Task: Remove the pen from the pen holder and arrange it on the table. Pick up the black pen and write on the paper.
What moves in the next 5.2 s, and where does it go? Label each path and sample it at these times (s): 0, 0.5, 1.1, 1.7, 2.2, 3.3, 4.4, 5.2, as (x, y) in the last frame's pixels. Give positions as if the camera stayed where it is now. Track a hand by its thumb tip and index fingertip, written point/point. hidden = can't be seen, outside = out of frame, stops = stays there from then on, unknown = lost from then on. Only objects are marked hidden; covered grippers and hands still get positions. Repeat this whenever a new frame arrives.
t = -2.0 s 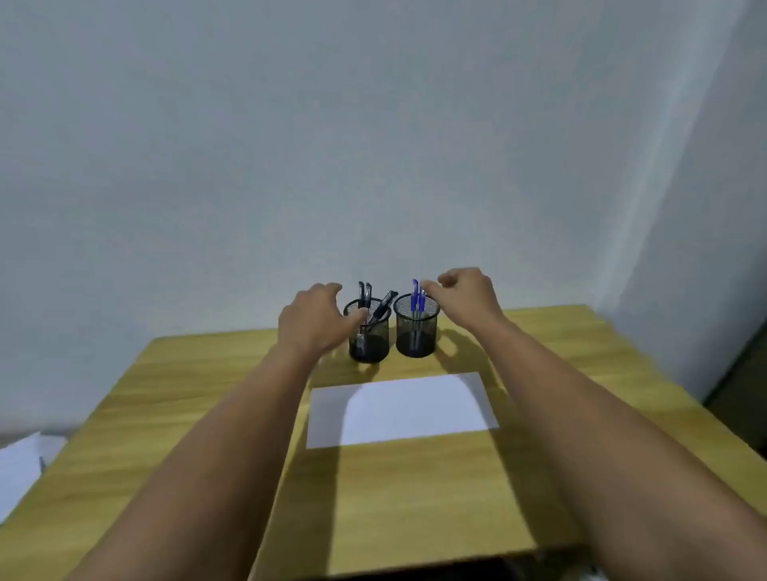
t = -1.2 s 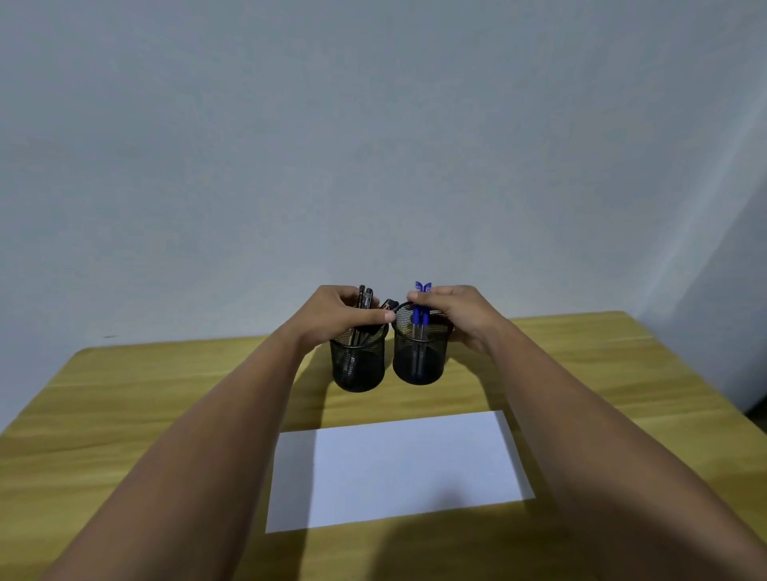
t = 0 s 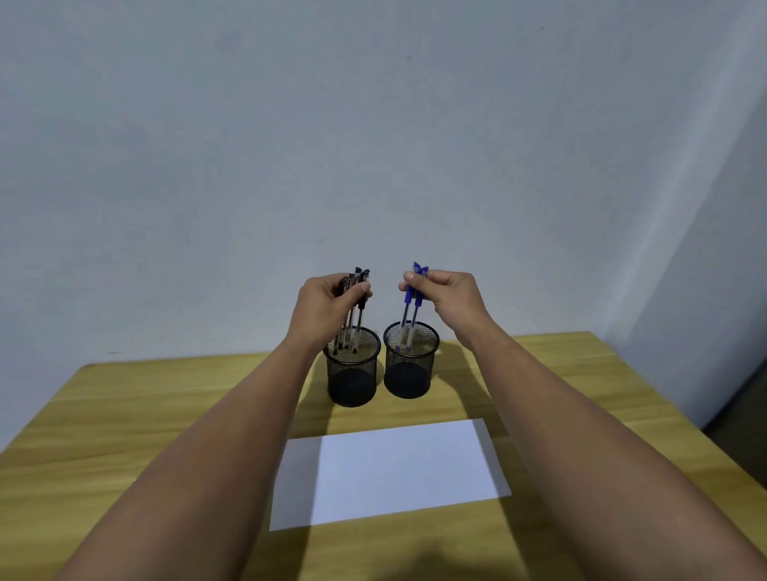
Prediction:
black pen: (339, 316) (283, 296) outside outside outside hidden (388, 334) (406, 448)
black pen: (345, 314) (283, 297) (136, 438) (102, 476) stops
black pen: (351, 311) (289, 295) (138, 434) (145, 467) stops
black pen: (360, 311) (304, 295) (151, 436) (176, 461) stops
pair of blue pens: (412, 305) (371, 277) (228, 419) (222, 439) (213, 434) stops
left hand: (367, 285)/(369, 291) (315, 245)/(314, 255) (174, 385)/(164, 398) (95, 430)/(84, 432) (15, 563)/outside (64, 435)/(67, 418) (247, 425)/(249, 420) (302, 494)/(302, 455)
right hand: (407, 277)/(404, 288) (362, 235)/(361, 242) (195, 391)/(216, 398) (205, 421)/(221, 402) (181, 463)/(184, 450) (131, 492)/(124, 502) (354, 338)/(352, 354) (396, 458)/(395, 443)

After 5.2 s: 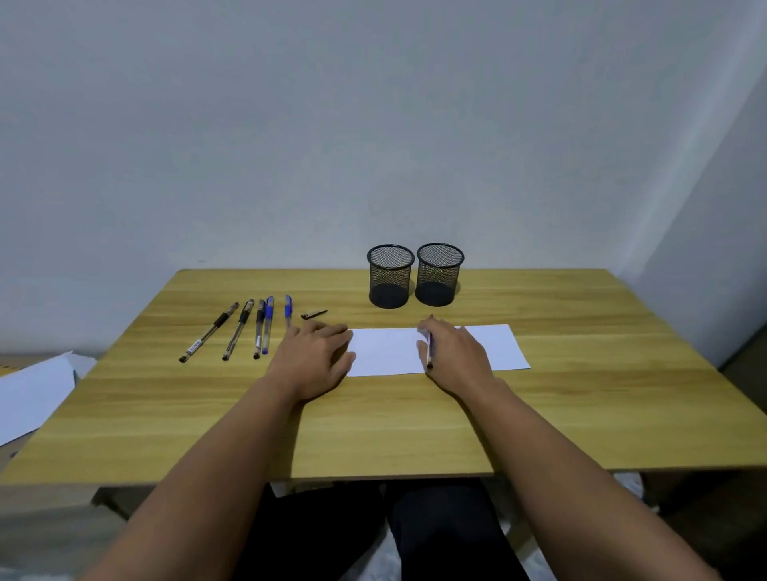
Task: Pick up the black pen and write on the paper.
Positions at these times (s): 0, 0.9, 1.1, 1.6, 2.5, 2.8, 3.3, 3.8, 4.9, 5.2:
black pen: (430, 346) (402, 314) (395, 318) (387, 320) (395, 316) (393, 311) (393, 312) (395, 312) (409, 307) (419, 301)
right hand: (423, 339)/(422, 331) (365, 297)/(370, 320) (360, 307)/(371, 327) (354, 313)/(362, 330) (358, 301)/(365, 323) (360, 308)/(366, 325) (362, 314)/(368, 332) (368, 313)/(376, 331) (385, 304)/(385, 321) (386, 293)/(384, 311)

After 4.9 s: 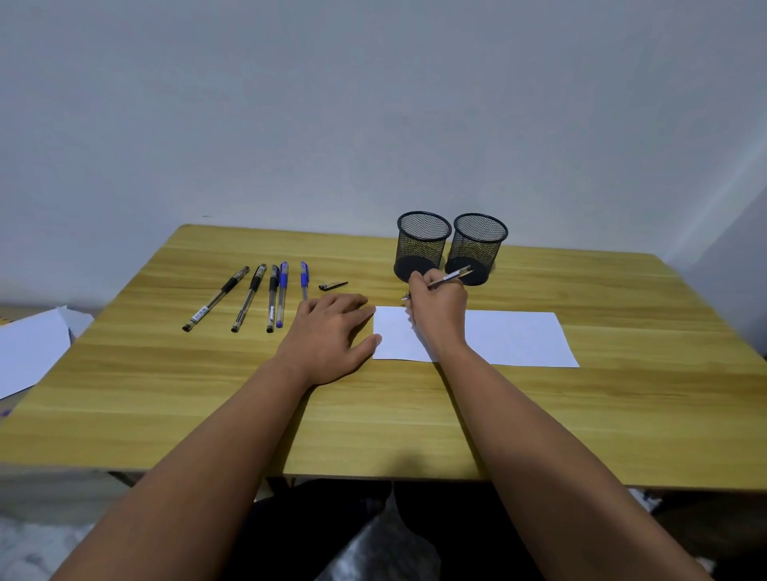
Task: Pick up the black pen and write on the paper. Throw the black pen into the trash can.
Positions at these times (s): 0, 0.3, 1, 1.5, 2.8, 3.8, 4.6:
black pen: (439, 283) (451, 277) (456, 252) (431, 259) (458, 289) outside hidden
left hand: (377, 334)/(373, 305) (376, 334)/(373, 305) (334, 286)/(327, 278) (350, 273)/(352, 273) (413, 288)/(409, 295) outside/(745, 377) outside/(765, 392)
right hand: (416, 279)/(417, 299) (418, 267)/(415, 287) (443, 236)/(445, 250) (436, 261)/(433, 257) (463, 303)/(459, 301) outside outside

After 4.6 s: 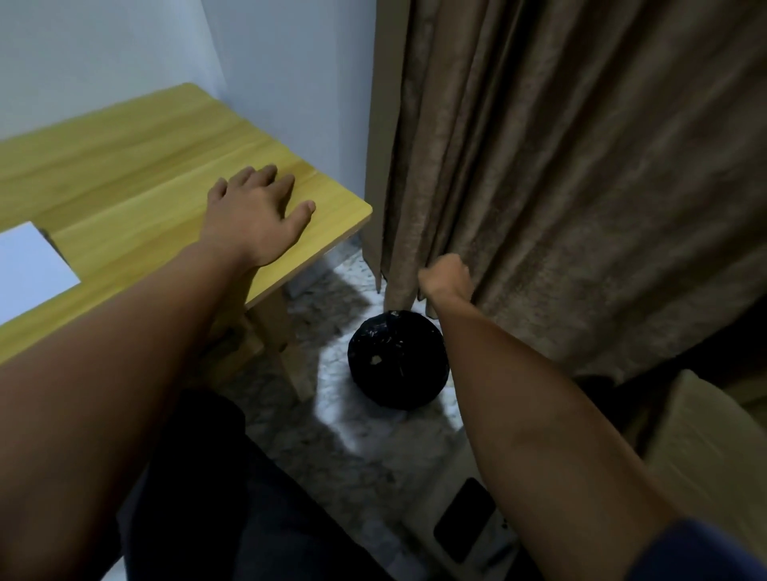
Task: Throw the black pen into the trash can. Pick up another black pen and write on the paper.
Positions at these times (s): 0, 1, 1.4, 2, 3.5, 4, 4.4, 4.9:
left hand: (308, 201)/(290, 184) outside outside unknown
right hand: (425, 272)/(429, 278) outside outside outside outside outside outside outside

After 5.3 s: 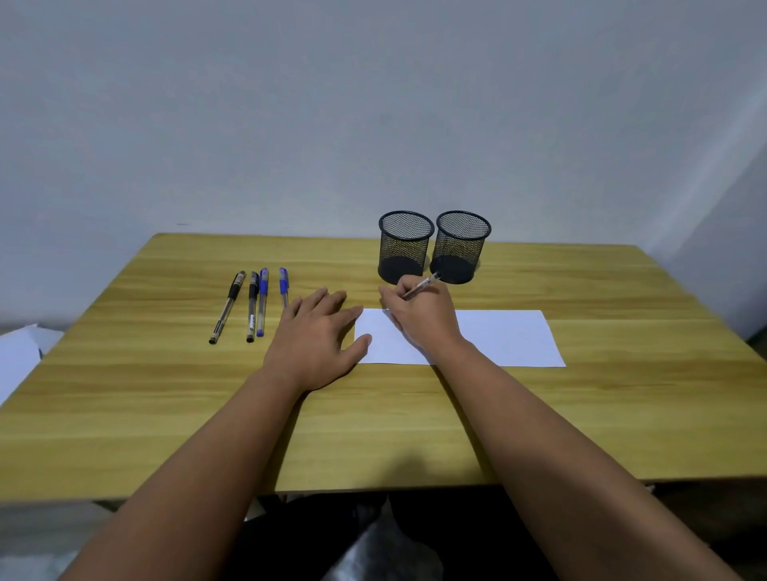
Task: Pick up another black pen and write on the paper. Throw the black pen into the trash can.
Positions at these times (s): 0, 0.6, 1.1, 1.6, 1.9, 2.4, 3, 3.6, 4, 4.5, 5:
black pen: (413, 291) (420, 287) (420, 286) (428, 283) (424, 284) (423, 286) (435, 278) (460, 254) (458, 232) (435, 259) (417, 281)
left hand: (366, 335)/(360, 306) (366, 335)/(359, 306) (366, 335)/(358, 306) (365, 336)/(358, 306) (365, 336)/(358, 307) (365, 336)/(357, 308) (365, 336)/(358, 307) (363, 337)/(356, 308) (335, 305)/(332, 287) (322, 300)/(321, 299) (344, 283)/(352, 282)
right hand: (383, 289)/(396, 311) (394, 284)/(403, 309) (399, 288)/(413, 309) (404, 286)/(419, 306) (402, 290)/(416, 311) (405, 288)/(416, 309) (418, 284)/(411, 297) (428, 240)/(431, 268) (441, 216)/(437, 228) (442, 258)/(443, 258) (423, 287)/(423, 281)

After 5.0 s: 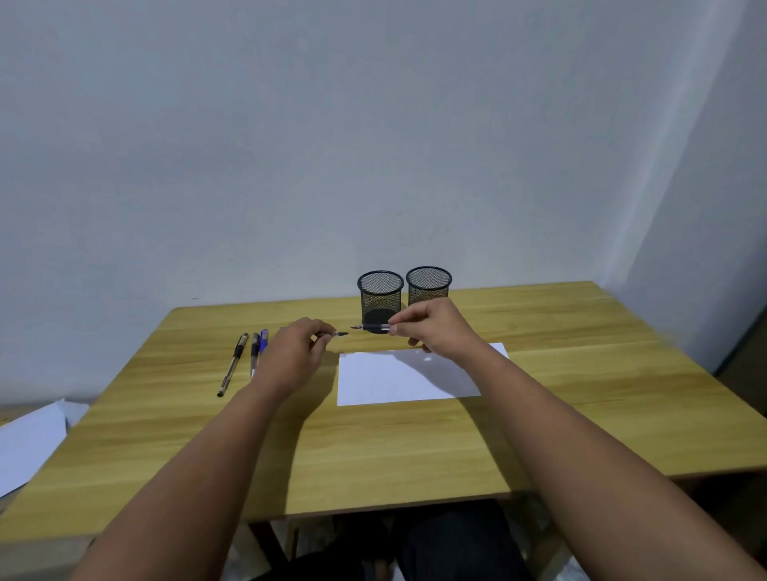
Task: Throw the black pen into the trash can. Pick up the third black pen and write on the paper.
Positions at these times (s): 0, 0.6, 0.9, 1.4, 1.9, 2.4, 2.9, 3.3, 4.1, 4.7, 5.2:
black pen: (388, 327) (384, 329) (397, 323) (432, 334) (702, 328) outside hidden hidden hidden hidden hidden
black pen: (232, 365) (232, 365) (232, 365) (232, 365) hidden hidden hidden hidden hidden (212, 358) (255, 311)
left hand: (327, 334)/(335, 333) (331, 329)/(339, 329) (352, 324)/(357, 328) (397, 331)/(400, 336) (580, 367)/(570, 336) (735, 422)/(698, 395) (733, 420)/(697, 386) (717, 420)/(673, 410) (246, 337)/(241, 328) (229, 366)/(219, 368) (255, 304)/(257, 329)
right hand: (393, 332)/(393, 327) (393, 334)/(392, 328) (402, 333)/(401, 325) (443, 345)/(442, 340) (698, 349)/(686, 350) outside outside outside (331, 320)/(327, 326) (256, 339)/(251, 351) (275, 329)/(274, 328)

